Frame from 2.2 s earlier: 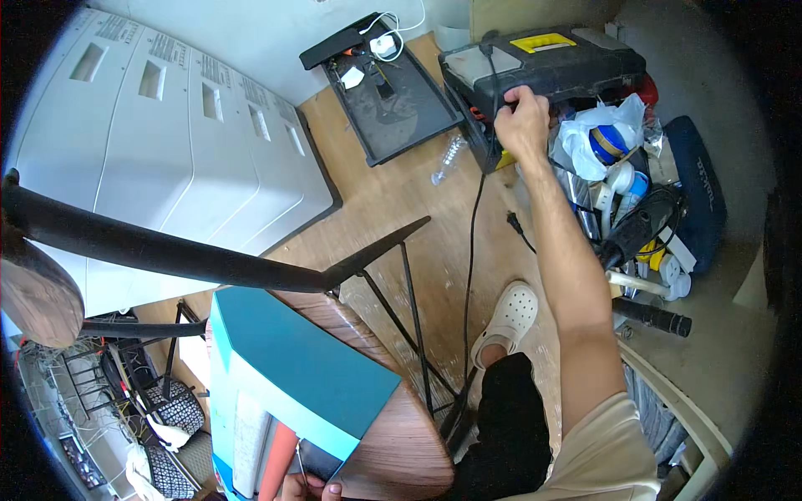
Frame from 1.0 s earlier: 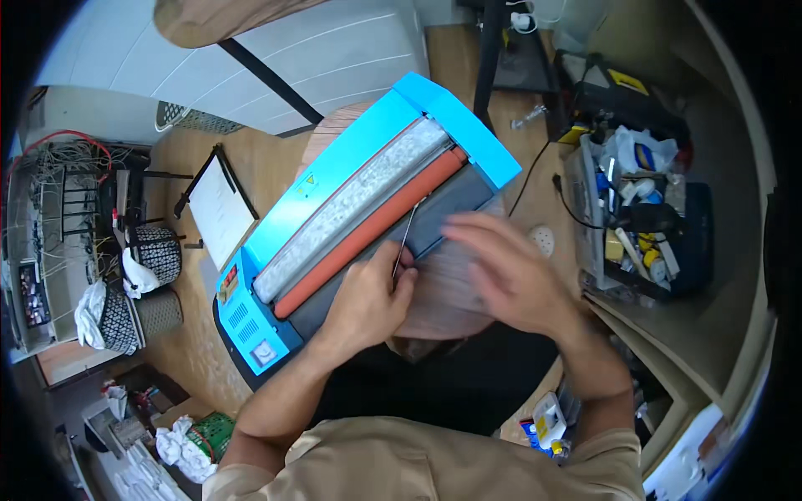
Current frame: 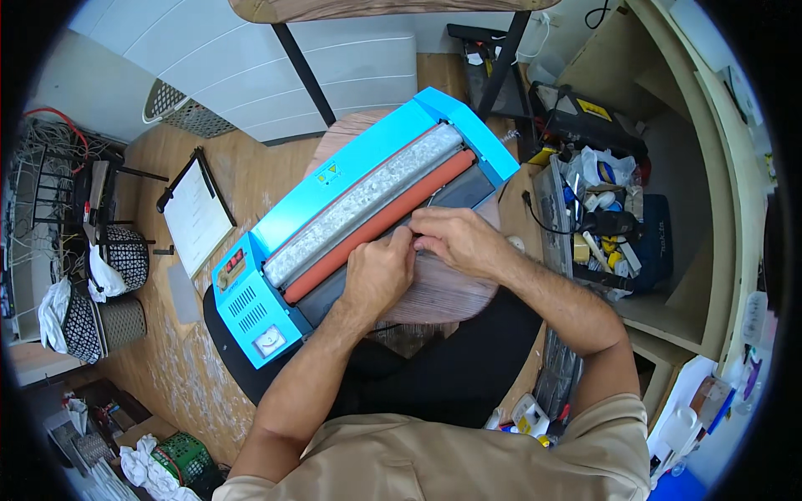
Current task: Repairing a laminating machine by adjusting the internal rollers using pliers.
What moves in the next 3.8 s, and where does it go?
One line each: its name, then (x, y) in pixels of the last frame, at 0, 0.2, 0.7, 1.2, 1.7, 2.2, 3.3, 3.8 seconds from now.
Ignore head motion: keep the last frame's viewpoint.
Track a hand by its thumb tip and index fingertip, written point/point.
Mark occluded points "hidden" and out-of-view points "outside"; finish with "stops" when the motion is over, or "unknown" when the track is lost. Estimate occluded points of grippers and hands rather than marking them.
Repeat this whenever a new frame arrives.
green-handled screwdriver: (418, 234) (420, 234) (391, 273) (376, 275) (403, 280) (417, 278) (417, 290) (417, 290)
left hand: (412, 246)/(404, 243) (419, 250)/(411, 250) (387, 295)/(381, 295) (370, 297)/(367, 295) (399, 304)/(393, 301) (422, 289)/(415, 277) (372, 349)/(376, 328) (239, 384)/(235, 370)
right hand: (424, 243)/(416, 235) (439, 223)/(437, 213) (438, 202)/(447, 202) (436, 198)/(442, 202) (512, 274)/(513, 269) (519, 370)/(520, 361) (466, 429)/(470, 423) (439, 404)/(449, 390)

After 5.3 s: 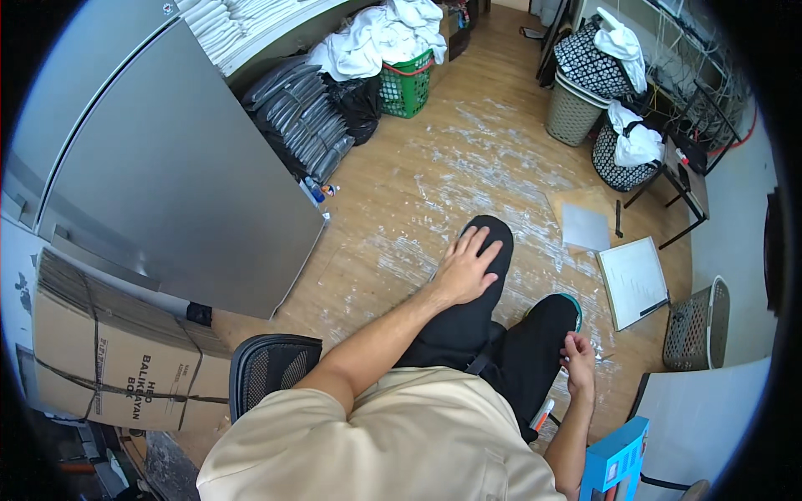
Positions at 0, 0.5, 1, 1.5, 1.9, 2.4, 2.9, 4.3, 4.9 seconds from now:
left hand: (492, 273)/(500, 243) (511, 288)/(521, 255) (574, 353)/(597, 344) (608, 400)/(612, 394) (587, 455)/(593, 455) outside outside outside outside
right hand: (570, 341)/(568, 337) (573, 367)/(572, 364) (531, 473)/(532, 469) outside outside outside outside outside outside

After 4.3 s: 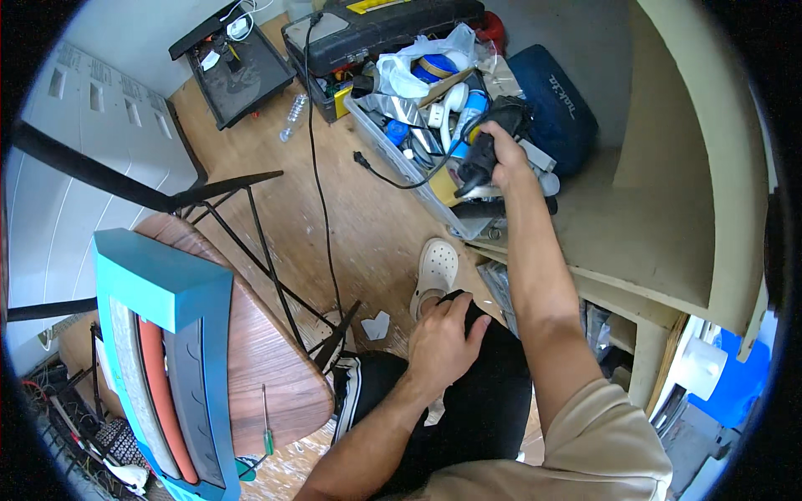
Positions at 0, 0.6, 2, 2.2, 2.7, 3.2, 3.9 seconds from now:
black toolbox lid: (380, 24) (380, 24) outside outside outside outside outside
black corded power tool: (490, 144) (486, 138) (431, 113) stops
left hand: (479, 320)/(467, 297) (476, 305)/(462, 282) (439, 220)/(415, 183) (446, 220)/(424, 181) stops
right hand: (483, 125)/(484, 134) (484, 126)/(492, 139) (372, 5)/(375, 12) outside outside outside outside

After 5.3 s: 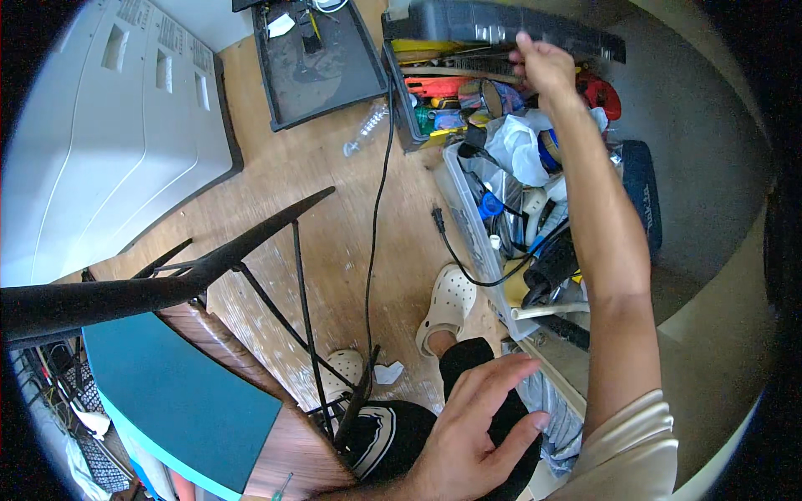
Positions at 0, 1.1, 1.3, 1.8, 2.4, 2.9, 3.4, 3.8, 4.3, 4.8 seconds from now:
black toolbox lid: (501, 28) (505, 26) (506, 32) (508, 31) (528, 30) (533, 29) (520, 17) (517, 18) (519, 14) (534, 18)
roll of silver tape: (500, 99) (500, 99) (500, 99) (500, 99) (500, 99) (486, 101) (566, 207) (514, 211) stops
pink and blue plaid cloth: (470, 95) (470, 95) (470, 95) (470, 95) (470, 95) (470, 95) (470, 95) (498, 103) (602, 141) (550, 174)
left hand: (536, 413)/(538, 361) (532, 408)/(529, 356) (531, 407)/(525, 359) (650, 239)/(650, 178) (483, 29)/outside (478, 21)/outside (488, 27)/(466, 3) (490, 38)/(470, 11) (493, 33)/(479, 2) (500, 29)/outside
right hand: (519, 39)/(514, 51) (515, 36)/(525, 61) (503, 39)/(497, 53) (502, 39)/(490, 62) (491, 49)/(494, 59) (466, 95)/(471, 77) (536, 157)/(547, 157) (463, 125)/(480, 116) (612, 151)/(603, 139) (495, 118)/(496, 107)

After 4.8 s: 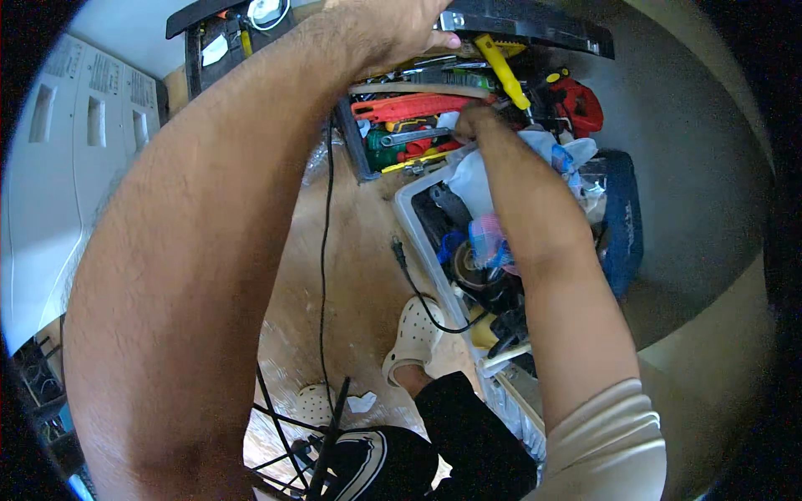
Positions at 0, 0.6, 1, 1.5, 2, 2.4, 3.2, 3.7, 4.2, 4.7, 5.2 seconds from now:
black toolbox lid: (495, 20) (490, 16) (484, 17) (475, 18) (476, 18) (486, 20) (484, 18) (478, 22) (504, 26) (507, 33) (500, 32)
orange-red pipe wrench: (416, 108) (416, 108) (426, 104) (502, 93) (526, 88) (547, 75) (538, 66) (436, 112) (467, 46) (468, 36) (459, 58)
red ribbed-handle tool: hidden hidden hidden (501, 98) (530, 95) (540, 88) (558, 103) (527, 109) stops
yellow-handled tool: (503, 71) (503, 71) (503, 71) (505, 52) (533, 55) (562, 86) (564, 76) (563, 70) stops
wooden wire brush: (424, 88) (424, 88) (424, 88) (403, 89) stops
right hand: (452, 127)/(452, 114) (431, 115)/(430, 98) (379, 115)/(361, 98) (514, 112)/(506, 84) (556, 97)/(556, 72) (566, 74)/(568, 58) (597, 107)/(604, 106) (465, 123)/(463, 94) (463, 56)/(473, 50) (452, 47)/(454, 55) (435, 72)/(433, 71)

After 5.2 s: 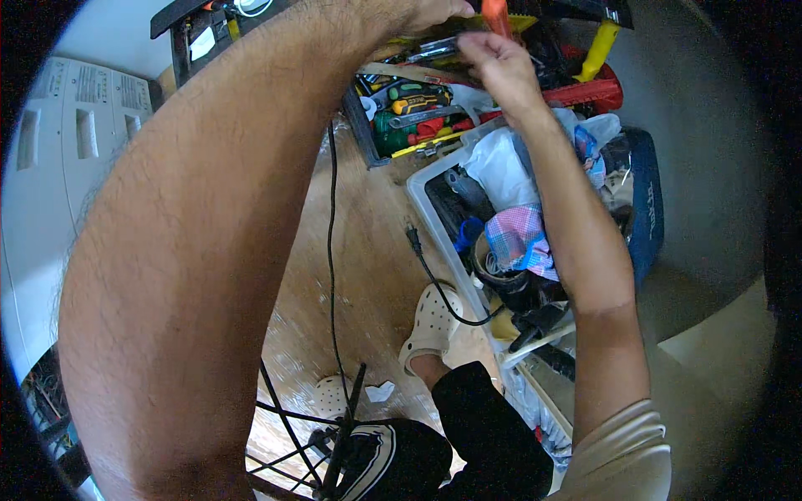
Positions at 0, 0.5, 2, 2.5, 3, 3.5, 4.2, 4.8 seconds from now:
black toolbox lid: (536, 6) (520, 2) outside outside outside outside (522, 0) hidden
wooden wire brush: (421, 71) (421, 71) (422, 71) (428, 70) (440, 69) (425, 77) (430, 77) (427, 70)
yellow and black screwdriver: (419, 104) (408, 105) (449, 90) (457, 92) (470, 58) (473, 53) (457, 83) (456, 61)
right hand: (462, 48)/(458, 48) (414, 116)/(398, 99) (469, 105)/(473, 104) (463, 129)/(461, 126) (476, 90)/(464, 85) (460, 71)/(471, 76) (466, 85)/(461, 93) (467, 92)/(468, 84)

